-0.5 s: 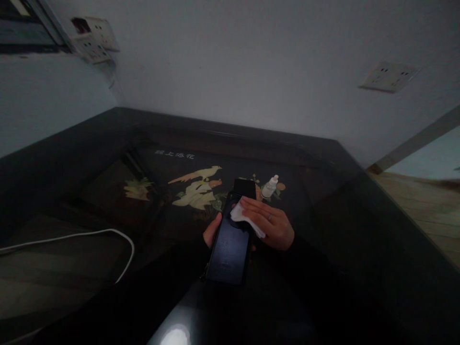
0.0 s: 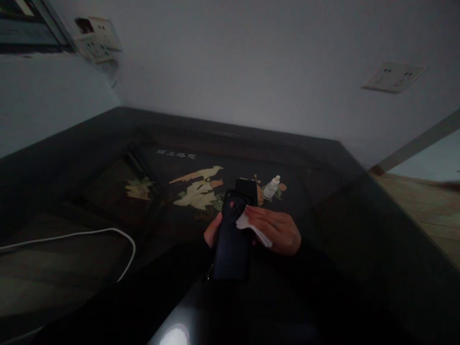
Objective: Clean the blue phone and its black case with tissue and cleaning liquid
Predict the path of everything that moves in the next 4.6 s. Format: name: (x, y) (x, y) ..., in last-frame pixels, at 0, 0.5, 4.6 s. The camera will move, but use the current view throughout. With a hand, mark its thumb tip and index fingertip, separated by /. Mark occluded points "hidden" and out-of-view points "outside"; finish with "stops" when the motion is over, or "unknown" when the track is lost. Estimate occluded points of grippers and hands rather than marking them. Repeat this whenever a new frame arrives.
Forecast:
white tissue: (251, 227) (247, 221) (264, 217)
right hand: (255, 234)/(246, 225) (253, 224)/(244, 218) (269, 224)/(259, 216)

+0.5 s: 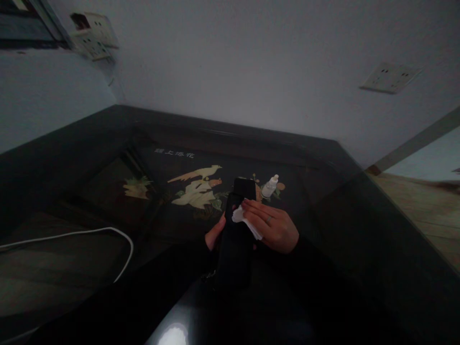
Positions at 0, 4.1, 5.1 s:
black phone case: (236, 241) (227, 234) (220, 249)
white tissue: (245, 219) (262, 215) (242, 251)
left hand: (225, 216)/(242, 210) (219, 207)/(247, 215) (210, 219)/(237, 221)
right hand: (251, 222)/(242, 216) (267, 221)/(258, 214) (253, 258)/(238, 245)

